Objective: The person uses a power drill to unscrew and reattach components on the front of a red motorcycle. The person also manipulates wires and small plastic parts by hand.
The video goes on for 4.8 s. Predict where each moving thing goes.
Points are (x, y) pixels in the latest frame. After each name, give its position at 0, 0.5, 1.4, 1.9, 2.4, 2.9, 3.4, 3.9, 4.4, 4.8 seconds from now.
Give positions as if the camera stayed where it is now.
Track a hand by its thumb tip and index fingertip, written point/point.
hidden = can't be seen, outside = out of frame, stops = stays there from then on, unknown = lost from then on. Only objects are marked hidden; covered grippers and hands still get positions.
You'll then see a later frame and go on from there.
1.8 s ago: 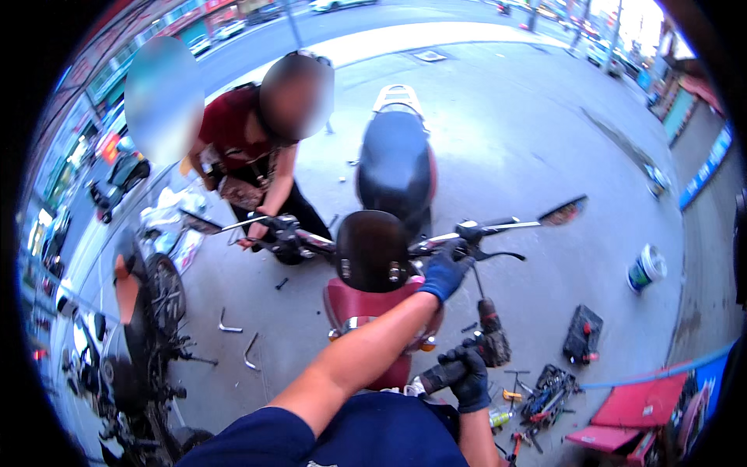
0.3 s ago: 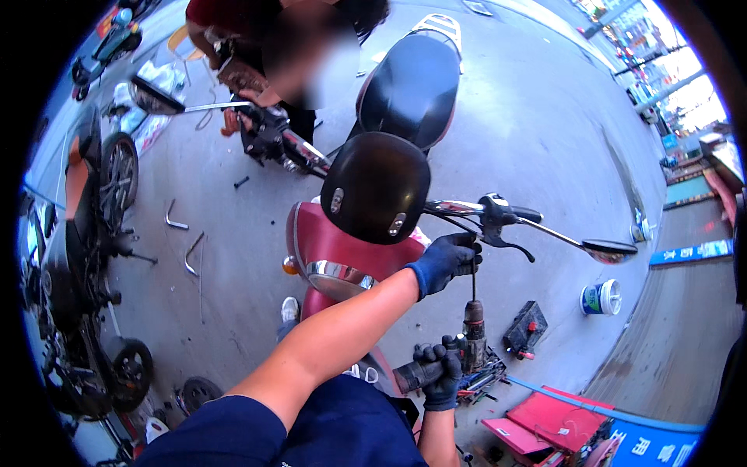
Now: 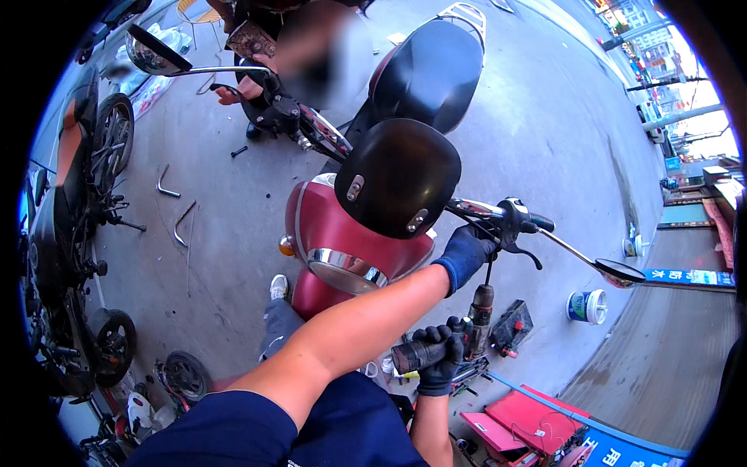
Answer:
cordless power drill: (473, 329) (470, 328) (467, 324) (459, 327) (458, 325) (455, 322) (454, 320) (452, 317) stops
rear-view mirror with brake lever and switch housing: (563, 244) (563, 247) (561, 246) (552, 248) (552, 246) (545, 242) (535, 232) (534, 230) (528, 224) (524, 229)
left hand: (496, 244)/(499, 233) (497, 245)/(497, 237) (494, 245)/(496, 237) (487, 240)/(489, 235) (496, 230)/(500, 226) (489, 228)/(495, 221) (481, 223)/(486, 218) (482, 208)/(488, 206) (479, 195)/(488, 197) (475, 199)/(486, 200)
right hand: (456, 340)/(455, 320) (453, 339)/(451, 320) (442, 334)/(442, 314) (425, 330)/(429, 310) (425, 324)/(433, 314) (422, 326)/(428, 313) (422, 325)/(423, 312) (419, 323)/(416, 307) (419, 322)/(418, 310) (414, 323)/(411, 310)

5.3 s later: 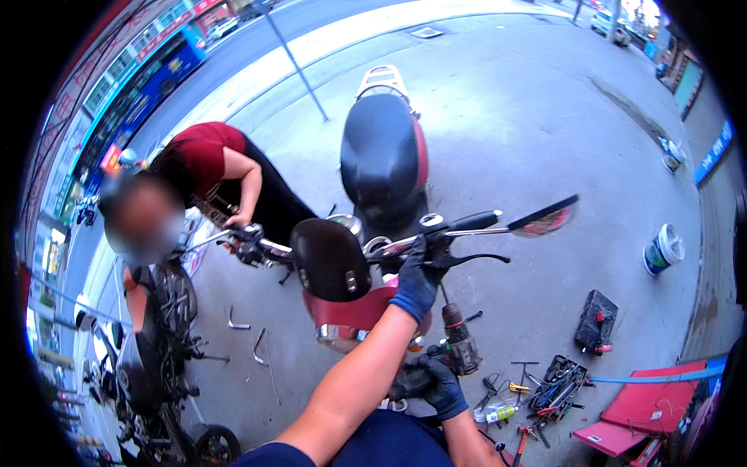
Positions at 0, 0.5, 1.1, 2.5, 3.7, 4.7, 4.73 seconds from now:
cordless power drill: (460, 344) (454, 345) (462, 348) (631, 300) (533, 225) (457, 216) (453, 217)
rear-view mirror with brake lever and switch housing: (481, 232) (465, 228) (459, 228) (438, 329) (445, 341) hidden hidden
left hand: (418, 238)/(431, 232) (414, 236)/(425, 230) (417, 238)/(422, 228) (413, 264)/(428, 258) (421, 304)/(422, 292) (456, 319)/(440, 307) (456, 308)/(443, 293)
right hand: (427, 363)/(423, 352) (421, 362)/(419, 346) (428, 367)/(426, 349) (634, 295)/(630, 283) (536, 230)/(533, 237) (454, 219)/(456, 224) (450, 221)/(453, 225)

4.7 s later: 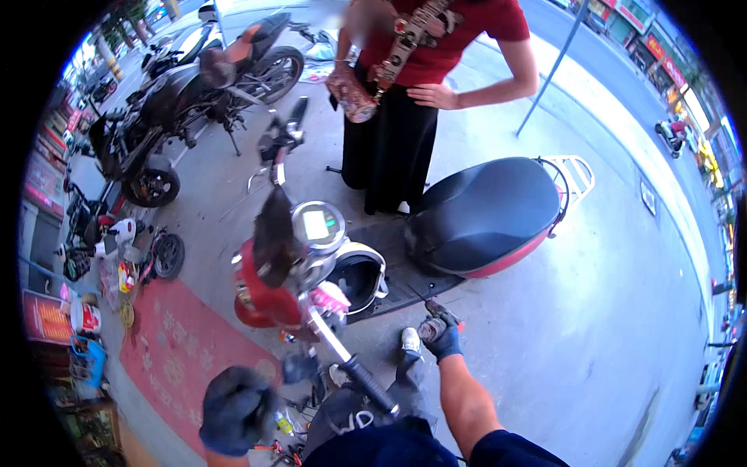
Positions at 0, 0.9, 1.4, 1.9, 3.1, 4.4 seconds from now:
cordless power drill: (440, 316) (417, 294) (405, 283) stops
left hand: (245, 404)/(254, 391) (414, 312)/(413, 298) (347, 391)/(345, 395) (325, 411)/(336, 416) outside/(307, 460) (363, 444)/(361, 446)
right hand: (438, 313)/(434, 316) (405, 292)/(395, 296) (406, 291)/(404, 288) (453, 339)/(459, 345) (218, 456)/outside (376, 426)/(378, 420)

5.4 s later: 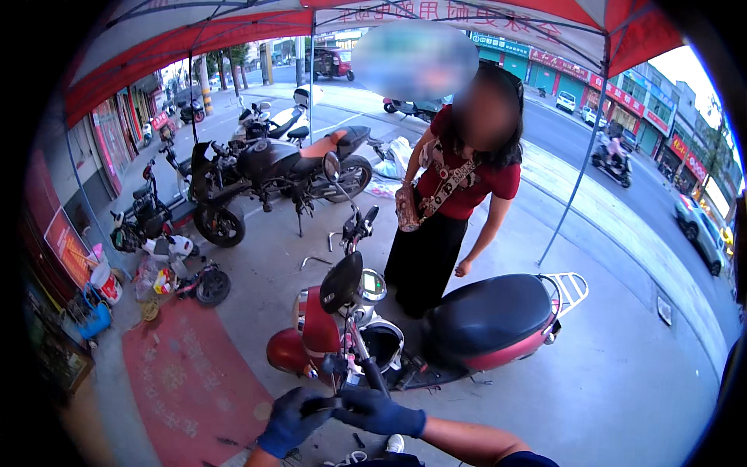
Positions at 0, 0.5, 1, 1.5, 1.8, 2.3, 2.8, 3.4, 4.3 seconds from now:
roll of black electrical tape: (323, 405) (419, 373) (375, 354) (353, 341) (328, 311) (227, 300) (325, 350) (340, 358) (325, 349)
left hand: (332, 413)/(322, 400) (374, 400)/(375, 389) (366, 364)/(367, 345) (361, 350)/(353, 339) (318, 317)/(326, 317) (210, 292)/(223, 306) (307, 370)/(303, 355) (335, 372)/(334, 356) (312, 343)/(325, 345)
right hand: (340, 418)/(334, 400) (416, 382)/(420, 369) (376, 368)/(378, 346) (393, 348)/(389, 338) (329, 369)/(329, 337) (277, 379)/(265, 347) (346, 345)/(339, 321) (356, 367)/(349, 343) (347, 358)/(348, 341)

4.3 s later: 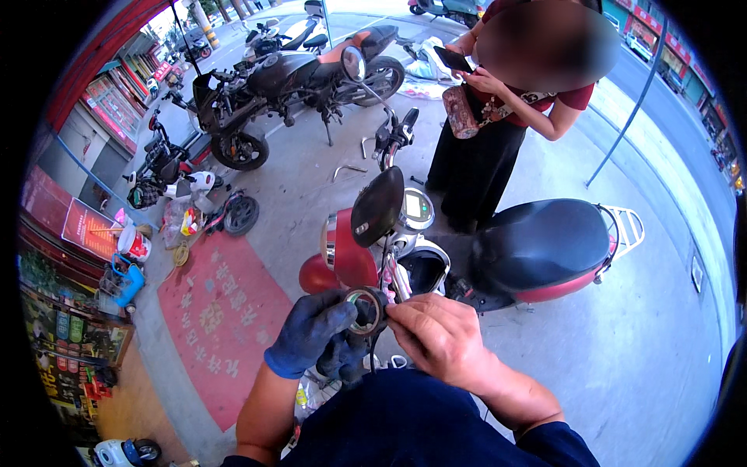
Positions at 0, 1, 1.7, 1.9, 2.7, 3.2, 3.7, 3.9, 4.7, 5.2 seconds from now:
roll of black electrical tape: (365, 311) (409, 279) (455, 294) (455, 312) (438, 312) (472, 284) (436, 278) (441, 279) (423, 271) (422, 280)
left hand: (349, 303)/(366, 298) (380, 304)/(385, 294) (421, 279)/(418, 290) (405, 282)/(407, 295) (387, 297)/(386, 297) (415, 288)/(422, 297) (412, 310)/(421, 300) (411, 308)/(419, 296) (396, 299)/(405, 298) (394, 286)/(409, 303)
right hand: (395, 325)/(398, 306) (415, 297)/(420, 274) (448, 289)/(448, 292) (449, 304)/(447, 307) (440, 307)/(423, 292) (467, 287)/(463, 279) (436, 283)/(434, 269) (442, 289)/(439, 272) (431, 292)/(425, 277) (431, 287)/(422, 267)

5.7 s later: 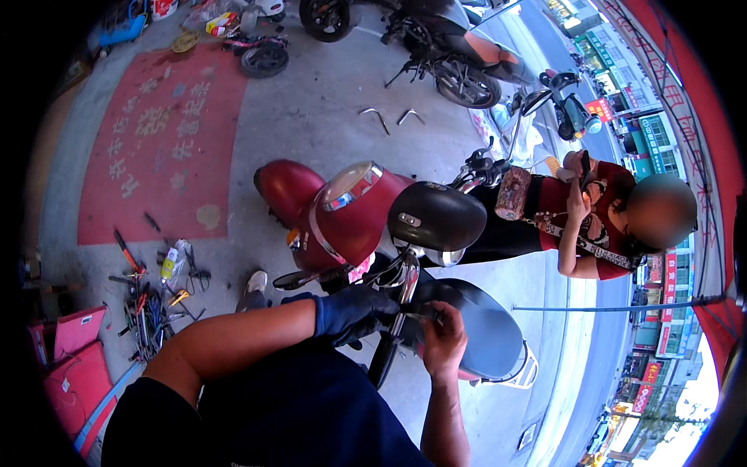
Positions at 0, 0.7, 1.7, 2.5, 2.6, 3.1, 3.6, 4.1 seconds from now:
roll of black electrical tape: (425, 314) (424, 315) (401, 309) (369, 294) (371, 297) (392, 307) (419, 309) (428, 316)
left hand: (402, 301)/(391, 319) (398, 300)/(388, 311) (390, 305)/(387, 309) (369, 310)/(367, 302) (374, 314)/(370, 305) (378, 311)/(387, 283) (391, 301)/(394, 302) (386, 302)/(395, 303)
right hand: (424, 320)/(434, 304) (419, 321)/(429, 307) (388, 310)/(397, 297) (411, 323)/(413, 311) (406, 324)/(413, 306) (406, 327)/(410, 304) (421, 318)/(429, 302) (421, 318)/(433, 301)

